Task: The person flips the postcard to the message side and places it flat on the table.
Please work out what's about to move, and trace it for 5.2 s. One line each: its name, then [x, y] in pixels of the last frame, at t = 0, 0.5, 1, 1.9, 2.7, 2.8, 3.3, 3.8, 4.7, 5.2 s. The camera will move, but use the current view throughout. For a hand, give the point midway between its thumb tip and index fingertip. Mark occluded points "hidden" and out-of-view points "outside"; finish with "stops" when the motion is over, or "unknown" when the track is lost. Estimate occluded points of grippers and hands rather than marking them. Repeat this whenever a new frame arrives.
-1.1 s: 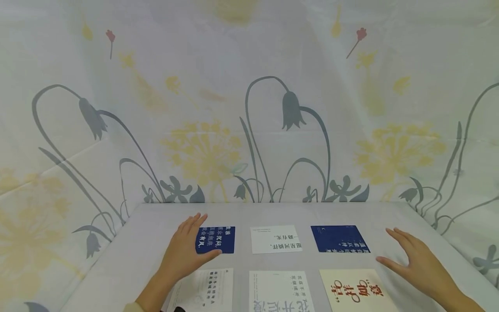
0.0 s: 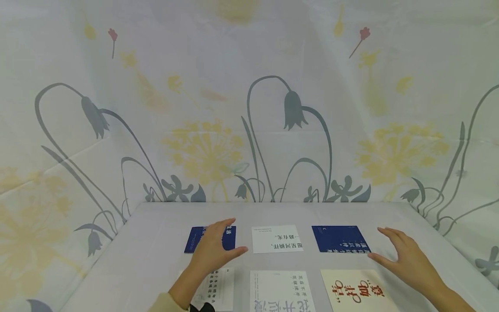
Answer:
left hand: [243, 232] [254, 230] [268, 230] [289, 229] [307, 230] [309, 230] [316, 229] [319, 231] [321, 232] [317, 235]
right hand: [373, 241] [370, 240] [366, 238] [363, 235] [363, 231] [362, 230] [359, 228] [356, 228] [357, 233] [360, 237]

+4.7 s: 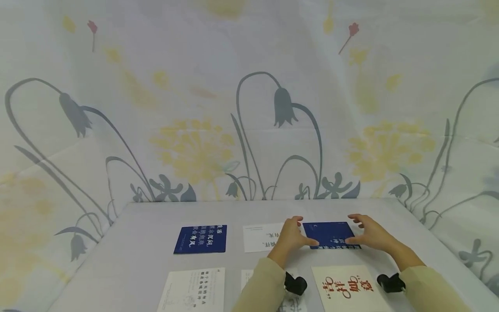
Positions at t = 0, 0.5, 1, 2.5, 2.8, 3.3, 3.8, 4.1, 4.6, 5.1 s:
navy blue postcard with white back: [331, 236] [331, 236] [330, 236] [332, 234] [333, 233] [334, 232] [334, 230] [335, 226] stops
right hand: [347, 229] [350, 233] [348, 235] [352, 233] [353, 231] [357, 228] [359, 227] [359, 227] [361, 223] [363, 222]

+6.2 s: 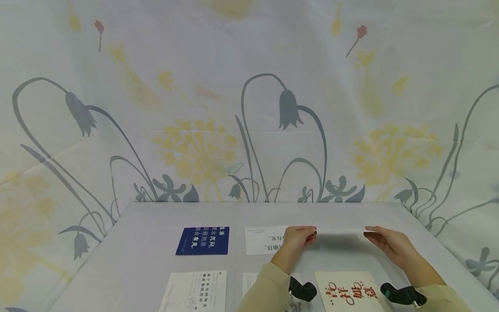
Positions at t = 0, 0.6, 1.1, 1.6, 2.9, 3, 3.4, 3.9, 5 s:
navy blue postcard with white back: [342, 230] [343, 232] [342, 231] [342, 232] [340, 237] [340, 238] stops
left hand: [317, 229] [317, 228] [316, 227] [316, 229] [317, 236] [317, 237] stops
right hand: [370, 226] [368, 228] [368, 227] [365, 228] [365, 235] [365, 236] [363, 238] [362, 241] [366, 244]

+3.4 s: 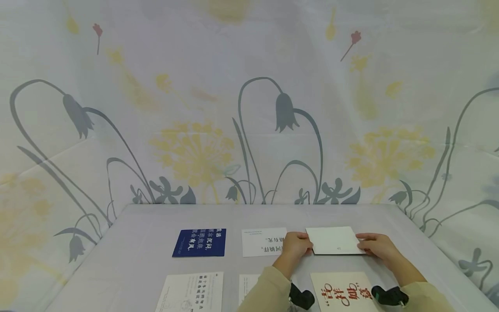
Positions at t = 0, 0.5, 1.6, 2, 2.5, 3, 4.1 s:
left hand: [313, 240] [313, 240] [315, 242] [315, 244] [315, 251] [318, 259] [316, 283]
right hand: [358, 240] [357, 242] [362, 245] [363, 250] [363, 259] [366, 267] [369, 282]

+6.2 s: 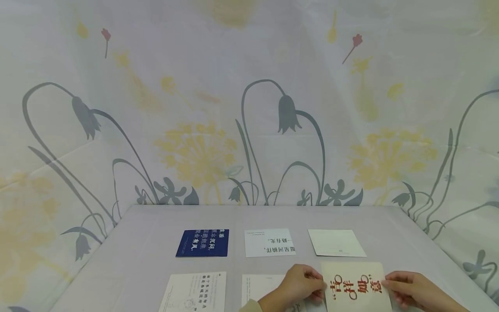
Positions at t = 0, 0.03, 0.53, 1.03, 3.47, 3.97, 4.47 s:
right hand: [382, 282] [382, 282] [386, 277] [389, 274] unknown

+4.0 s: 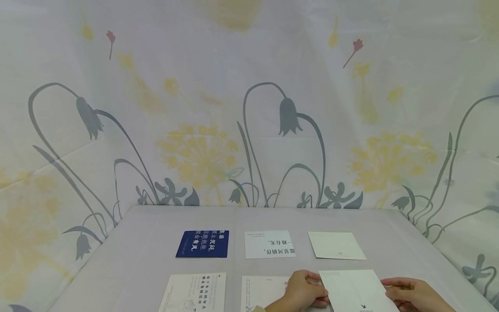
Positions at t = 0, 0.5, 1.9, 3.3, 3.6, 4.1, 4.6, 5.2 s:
left hand: [327, 285] [328, 287] [318, 277] [288, 262] [280, 259] [270, 255] [261, 249] [251, 243]

